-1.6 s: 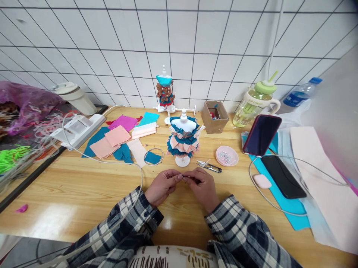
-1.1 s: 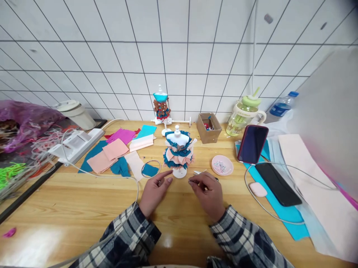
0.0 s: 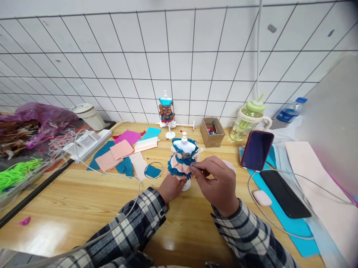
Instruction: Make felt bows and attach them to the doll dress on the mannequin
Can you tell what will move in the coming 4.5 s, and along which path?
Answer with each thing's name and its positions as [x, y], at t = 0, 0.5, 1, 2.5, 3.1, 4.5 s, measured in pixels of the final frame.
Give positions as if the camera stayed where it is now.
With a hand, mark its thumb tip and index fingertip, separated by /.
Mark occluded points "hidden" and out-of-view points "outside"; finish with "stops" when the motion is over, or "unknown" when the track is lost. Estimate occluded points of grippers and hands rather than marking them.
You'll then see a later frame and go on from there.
mannequin in teal and pink ruffled dress: [183, 162] [183, 162] [182, 157] [184, 150] stops
small beaded pin: [190, 167] [188, 167] [197, 169] hidden hidden [184, 183]
left hand: [188, 176]/[193, 167] [187, 175]/[193, 163] [185, 171]/[190, 167] [179, 186]/[186, 180] [183, 190]/[185, 178] [184, 186]/[183, 184]
right hand: [195, 168]/[192, 168] [193, 169]/[190, 167] [200, 172]/[197, 170] [185, 186]/[184, 184] [184, 188]/[182, 187] [188, 184]/[187, 183]

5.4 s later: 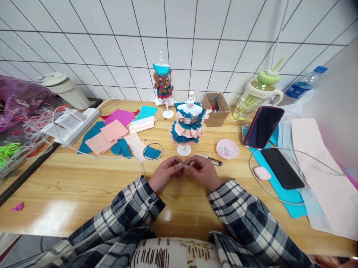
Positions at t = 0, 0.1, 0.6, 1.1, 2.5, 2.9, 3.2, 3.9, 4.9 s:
mannequin in teal and pink ruffled dress: [187, 127] [187, 127] [187, 127] [187, 127] [187, 127] [187, 127] [187, 127] [191, 131] [201, 140]
small beaded pin: [185, 165] [185, 165] [199, 156] [226, 149] hidden hidden hidden hidden hidden
left hand: [183, 164]/[182, 166] [183, 164]/[182, 166] [179, 158]/[180, 161] [180, 161]/[180, 161] [185, 167]/[187, 166] [187, 170]/[187, 173] [186, 168]/[188, 169] [187, 155]/[189, 161] [190, 163]/[187, 170]
right hand: [187, 167]/[186, 165] [187, 167]/[186, 165] [202, 156]/[201, 155] [230, 151]/[229, 149] [188, 168]/[184, 165] [188, 172]/[184, 170] [191, 168]/[188, 168] [226, 144]/[226, 143] [226, 124]/[226, 122]

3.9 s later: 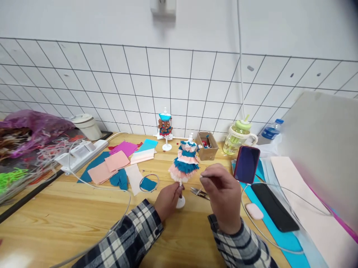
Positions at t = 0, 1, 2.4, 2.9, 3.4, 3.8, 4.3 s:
mannequin in teal and pink ruffled dress: [185, 165] [193, 174] [188, 172] [189, 177] [189, 178] [165, 155] [170, 138]
left hand: [182, 188]/[184, 195] [184, 196]/[182, 204] [180, 194]/[180, 201] [180, 194]/[184, 194] [180, 192]/[184, 188] [173, 178]/[177, 178] [174, 152]/[176, 157]
right hand: [206, 179]/[205, 178] [209, 163]/[209, 161] [205, 169]/[201, 160] [204, 168]/[204, 163] [207, 169]/[204, 169] [212, 175]/[209, 167] [185, 208]/[179, 209]

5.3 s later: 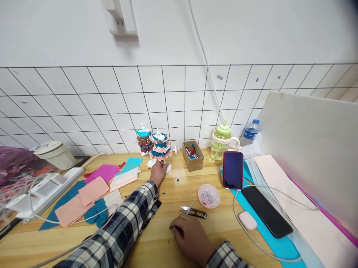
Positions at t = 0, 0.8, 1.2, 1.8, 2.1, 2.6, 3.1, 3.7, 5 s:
mannequin in teal and pink ruffled dress: [161, 150] [163, 178] [166, 184] [154, 179] [151, 179] [160, 177] [156, 178] [151, 160] [160, 154]
left hand: [167, 164]/[165, 163] [168, 210]/[162, 213] [165, 220]/[165, 221] [164, 213]/[167, 208] [161, 211]/[165, 206] [158, 210]/[159, 208] [156, 211]/[157, 205] [154, 181]/[158, 180] [164, 169]/[166, 168]
right hand: [177, 231]/[170, 231] [183, 219]/[179, 207] [163, 228]/[158, 209] [171, 229]/[168, 215] [170, 225]/[166, 208] [168, 226]/[162, 210] [168, 229]/[158, 216] [160, 242]/[152, 238] [186, 161]/[181, 155]

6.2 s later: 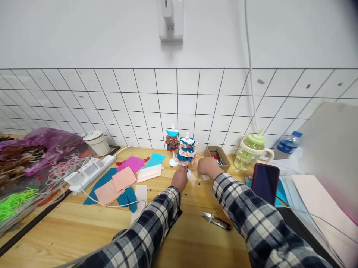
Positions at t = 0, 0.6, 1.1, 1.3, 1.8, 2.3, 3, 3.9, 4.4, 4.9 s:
mannequin in teal and pink ruffled dress: [186, 153] [186, 151] [189, 146] [190, 143] stops
bare white mini mannequin: [196, 170] [215, 173] [200, 217] [200, 221] [196, 221] [198, 215] [205, 213] [208, 216] stops
left hand: [186, 169]/[188, 168] [186, 168]/[187, 167] [191, 163]/[189, 160] [192, 158]/[190, 157] [190, 156]/[191, 155] [189, 157]/[188, 152] [165, 204]/[166, 191] [162, 205]/[164, 203] [149, 202]/[148, 212] [203, 237]/[202, 233]
right hand: [197, 166]/[200, 163] [233, 203]/[228, 204] [200, 239]/[194, 239] [198, 235]/[193, 235] [197, 235]/[194, 234] [200, 232]/[196, 229] [202, 234]/[196, 232] [217, 239]/[219, 233] [222, 229]/[225, 241] [218, 221]/[213, 222]

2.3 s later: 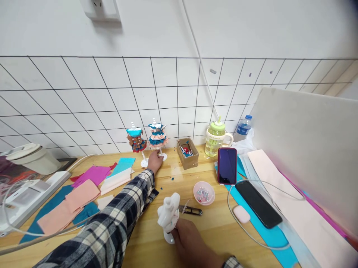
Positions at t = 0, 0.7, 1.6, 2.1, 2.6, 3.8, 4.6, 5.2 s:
bare white mini mannequin: [169, 214] [176, 210] [178, 213] [178, 213] [179, 210] [172, 206] [171, 210] [170, 189]
black-handled thread snips: [191, 210] [191, 210] [191, 210] [191, 210] [191, 210] [191, 210] [189, 201] [191, 188]
pink dish of pins: [204, 193] [204, 193] [204, 193] [204, 193] [204, 193] [204, 193] [206, 187] [207, 177]
left hand: [161, 156]/[160, 152] [135, 213]/[136, 199] [128, 216]/[132, 213] [111, 218]/[111, 229] [174, 235]/[174, 231] [166, 230]/[167, 228] [166, 232]/[169, 229] [165, 210]/[167, 214]
right hand: [172, 231]/[167, 229] [173, 233]/[169, 232] [185, 232]/[188, 225] [192, 220]/[196, 231] [190, 213]/[186, 215] [188, 151]/[187, 149] [192, 222]/[189, 201] [195, 204]/[194, 188]

